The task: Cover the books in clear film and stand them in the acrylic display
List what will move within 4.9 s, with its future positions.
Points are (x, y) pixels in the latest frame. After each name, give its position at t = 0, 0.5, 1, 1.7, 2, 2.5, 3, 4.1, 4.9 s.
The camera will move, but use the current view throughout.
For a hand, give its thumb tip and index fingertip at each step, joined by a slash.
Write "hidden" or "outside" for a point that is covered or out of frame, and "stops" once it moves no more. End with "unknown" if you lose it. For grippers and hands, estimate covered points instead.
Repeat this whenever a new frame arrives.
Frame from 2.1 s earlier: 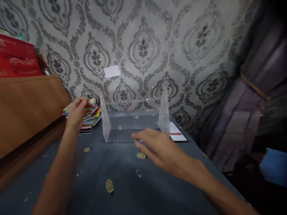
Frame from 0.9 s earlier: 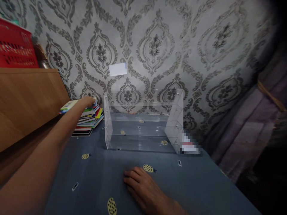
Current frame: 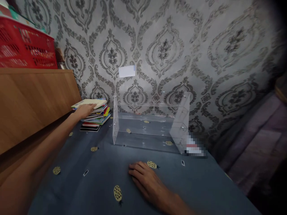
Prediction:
cream paperback book with green band: (89, 105) (86, 115) (87, 143) (86, 148) (87, 161) (101, 188) (141, 204) (141, 202) (136, 195)
left hand: (94, 109)/(96, 105) (79, 130)/(87, 120) (71, 139)/(73, 130) (87, 143)/(86, 137) (89, 154)/(89, 144) (102, 175)/(104, 159) (129, 179)/(132, 161) (134, 166)/(138, 158) (151, 160)/(154, 160)
right hand: (133, 177)/(127, 175) (133, 177)/(127, 175) (132, 177)/(126, 175) (131, 178)/(126, 175) (131, 178)/(126, 175) (134, 172)/(128, 167) (137, 174)/(133, 172) (146, 169)/(141, 159) (167, 177)/(166, 181)

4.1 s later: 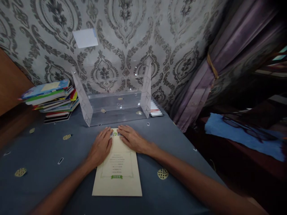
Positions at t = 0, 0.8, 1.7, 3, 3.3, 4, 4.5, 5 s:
cream paperback book with green band: (117, 161) (113, 158) (114, 156) (143, 148) (143, 156) (133, 156) (132, 152) (140, 148)
left hand: (110, 138)/(113, 131) (124, 129)/(127, 129) (111, 159)/(113, 147) unknown
right hand: (120, 137)/(116, 131) (136, 137)/(136, 140) (132, 141)/(132, 139) (143, 125)/(141, 128) (142, 125)/(140, 127) (155, 133)/(150, 130) (158, 135)/(151, 133) (162, 134)/(154, 133)

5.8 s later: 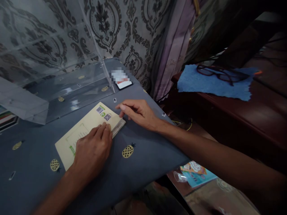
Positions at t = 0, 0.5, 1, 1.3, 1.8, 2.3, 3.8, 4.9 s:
cream paperback book with green band: (88, 135) (88, 137) (85, 137) (88, 141) (91, 138) (89, 132) (84, 135) (84, 136)
left hand: (110, 132)/(111, 126) (110, 133)/(111, 126) (112, 134)/(110, 126) (91, 135)/(95, 123) (87, 134)/(86, 123) (99, 147)/(97, 133) (99, 157)/(105, 146) (99, 157)/(102, 149)
right hand: (120, 106)/(122, 116) (118, 111)/(124, 121) (118, 123)/(122, 126) (119, 126)/(121, 129) (103, 112)/(102, 114) (100, 110)/(98, 109) (106, 141)/(100, 142) (108, 152)/(102, 152)

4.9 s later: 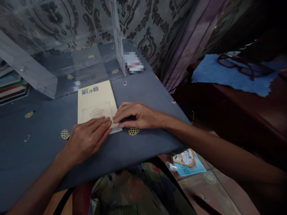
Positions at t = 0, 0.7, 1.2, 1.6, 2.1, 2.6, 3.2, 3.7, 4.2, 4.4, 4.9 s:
left hand: (109, 130)/(113, 124) (109, 130)/(113, 124) (109, 130)/(114, 124) (109, 130)/(114, 124) (109, 130)/(114, 125) (109, 130)/(113, 124) (109, 130)/(113, 124) (111, 130)/(112, 124) (112, 131)/(112, 125) (111, 130)/(112, 124) (99, 119)/(103, 111)
right hand: (119, 126)/(113, 126) (118, 126)/(114, 126) (118, 125)/(114, 126) (119, 129)/(113, 127) (118, 127)/(114, 128) (118, 127)/(114, 128) (118, 127)/(115, 129) (120, 129)/(118, 131) (125, 132)/(120, 132) (126, 133)/(120, 132) (125, 145)/(115, 138)

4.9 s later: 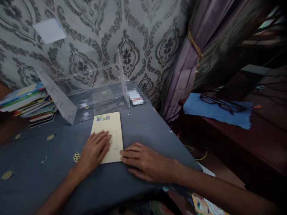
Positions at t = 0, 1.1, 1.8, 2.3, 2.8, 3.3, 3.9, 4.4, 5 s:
left hand: (107, 144)/(111, 137) (108, 167)/(116, 152) (109, 168)/(115, 151) (106, 165)/(113, 152) (110, 178)/(113, 160) (88, 164)/(94, 149) (94, 128)/(99, 122) (94, 128)/(99, 122) (115, 117)/(122, 115)
right hand: (129, 171)/(120, 163) (92, 130)/(93, 123) (115, 126)/(115, 116) (120, 155)/(114, 144) (122, 170)/(114, 163) (122, 169)/(115, 164) (119, 150)/(114, 143) (118, 123)/(114, 118) (123, 119)/(119, 117)

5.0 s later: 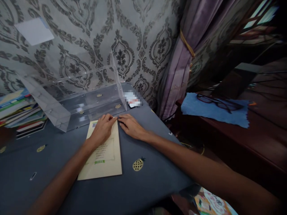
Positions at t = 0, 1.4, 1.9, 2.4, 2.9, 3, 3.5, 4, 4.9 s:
cream paperback book with green band: (102, 148) (107, 187) (100, 191) (102, 120) (103, 113) (103, 113) (100, 119) (100, 125) (114, 149)
left hand: (111, 122)/(119, 119) (97, 189)/(98, 166) (81, 181)/(92, 165) (91, 132)/(98, 128) (92, 121)/(97, 122) (91, 121)/(96, 122) (80, 120)/(91, 125) (77, 121)/(91, 120) (98, 134)/(95, 125)
right hand: (120, 124)/(116, 121) outside/(124, 206) (127, 211)/(120, 196) (121, 124)/(124, 131) (118, 114)/(122, 121) (119, 115)/(123, 122) (118, 118)/(121, 125) (109, 84)/(112, 96) (117, 115)/(123, 121)

